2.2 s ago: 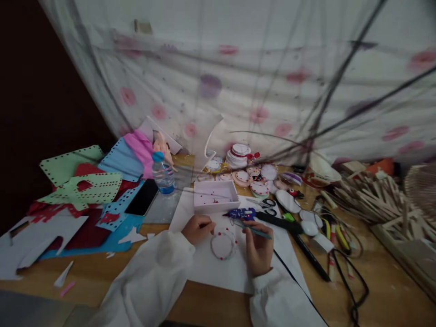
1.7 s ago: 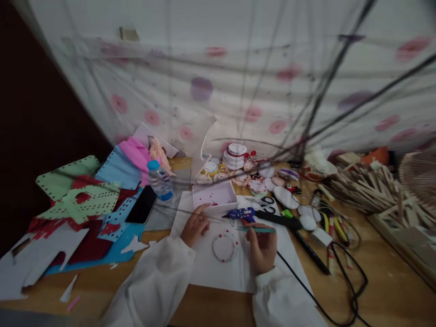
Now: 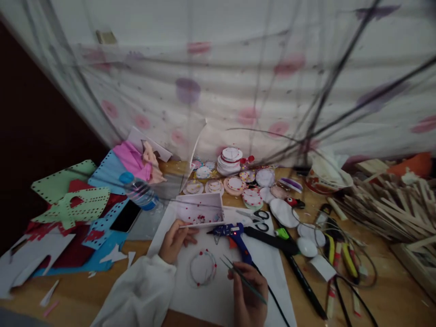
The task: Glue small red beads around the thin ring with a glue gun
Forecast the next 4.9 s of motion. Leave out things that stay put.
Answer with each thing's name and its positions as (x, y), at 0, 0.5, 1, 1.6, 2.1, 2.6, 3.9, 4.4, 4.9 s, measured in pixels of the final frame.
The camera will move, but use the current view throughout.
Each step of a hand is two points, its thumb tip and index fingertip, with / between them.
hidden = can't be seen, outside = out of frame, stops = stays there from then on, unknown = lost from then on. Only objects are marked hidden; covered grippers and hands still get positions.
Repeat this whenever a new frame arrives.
teal tweezers: (245, 280) (244, 277) (237, 248) (223, 219) (213, 220) (215, 216) (217, 252) (209, 252) (216, 255)
left hand: (188, 227)/(188, 230) (188, 231)/(189, 230) (190, 235)/(191, 230) (187, 230)/(189, 232) (187, 231)/(189, 232) (188, 230)/(189, 228) (198, 242)/(200, 243) (196, 242)/(197, 246) (196, 241)/(199, 248)
right hand: (239, 276)/(245, 279) (238, 270)/(245, 272) (230, 245)/(236, 247) (215, 220)/(220, 217) (213, 220)/(212, 219) (213, 216)/(214, 216) (212, 250)/(214, 254) (209, 254)/(210, 258) (211, 255)/(214, 255)

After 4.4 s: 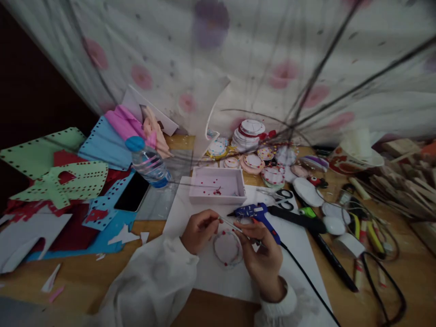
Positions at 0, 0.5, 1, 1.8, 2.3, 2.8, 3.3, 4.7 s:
teal tweezers: (240, 231) (249, 235) (247, 235) (247, 236) (231, 226) (210, 233) (205, 243) (208, 244)
left hand: (220, 221)/(220, 224) (220, 220)/(222, 227) (222, 221)/(224, 229) (221, 221)/(224, 227) (224, 227)/(227, 235) (208, 215)/(210, 227) (211, 225)/(209, 238) (216, 228)/(212, 241)
right hand: (239, 233)/(243, 237) (243, 234)/(248, 235) (242, 235)/(247, 239) (242, 236)/(247, 240) (240, 238)/(236, 241) (243, 233)/(231, 232) (252, 223)/(263, 218) (250, 224)/(265, 216)

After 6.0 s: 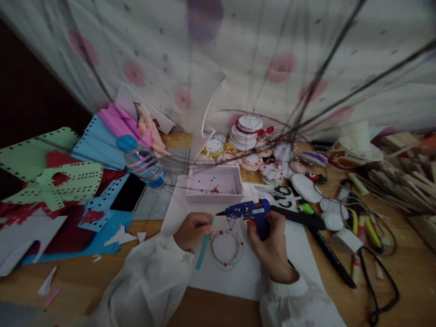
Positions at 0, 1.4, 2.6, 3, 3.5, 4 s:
teal tweezers: (205, 243) (208, 241) (208, 241) (261, 220) (251, 221) (246, 222)
left hand: (213, 228)/(209, 240) (212, 224)/(212, 238) (205, 211)/(208, 231) (215, 225)/(204, 241) (215, 230)/(206, 240) (216, 230)/(204, 238)
right hand: (250, 222)/(263, 213) (251, 205)/(249, 188) (211, 234)/(203, 230) (253, 220)/(253, 216) (248, 222)/(247, 220) (243, 226)/(242, 222)

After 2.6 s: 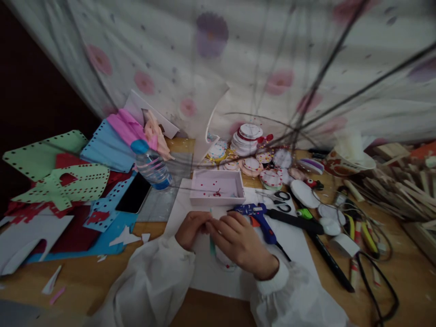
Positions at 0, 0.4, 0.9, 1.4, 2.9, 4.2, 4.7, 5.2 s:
teal tweezers: (212, 241) (262, 222) (253, 223) (249, 224) (249, 226) (249, 231) stops
left hand: (209, 213)/(212, 232) (218, 226)/(208, 242) (219, 231)/(209, 241) stops
right hand: (216, 234)/(207, 230) (255, 221)/(255, 217) (251, 224)/(249, 222) (245, 227)/(244, 223) (246, 229)/(244, 226) (247, 232)/(244, 229) stops

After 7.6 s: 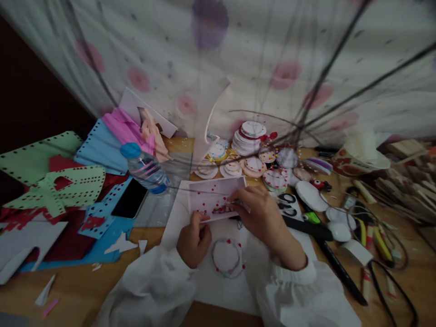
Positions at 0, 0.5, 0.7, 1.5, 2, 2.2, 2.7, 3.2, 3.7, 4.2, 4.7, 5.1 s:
teal tweezers: (232, 203) (224, 207) (225, 205) (230, 201) (231, 201) (232, 202) (236, 197) (259, 216) (240, 235) (242, 237) (247, 236) (247, 235)
left hand: (209, 228)/(209, 222) (208, 228)/(208, 223) (207, 228)/(208, 222) (208, 228)/(209, 222) (207, 227)/(209, 221) (207, 226)/(208, 216) (207, 226)/(208, 214) (206, 221)/(207, 207) (217, 229)/(220, 232) stops
right hand: (233, 202)/(231, 204) (223, 205)/(222, 207) (224, 203)/(224, 204) (232, 201)/(230, 200) (233, 200)/(231, 200) (232, 202)/(229, 202) (234, 197)/(233, 197) (247, 215)/(251, 216) (243, 234)/(246, 239) (244, 235)/(247, 241) (245, 234)/(248, 238) (246, 234)/(251, 238)

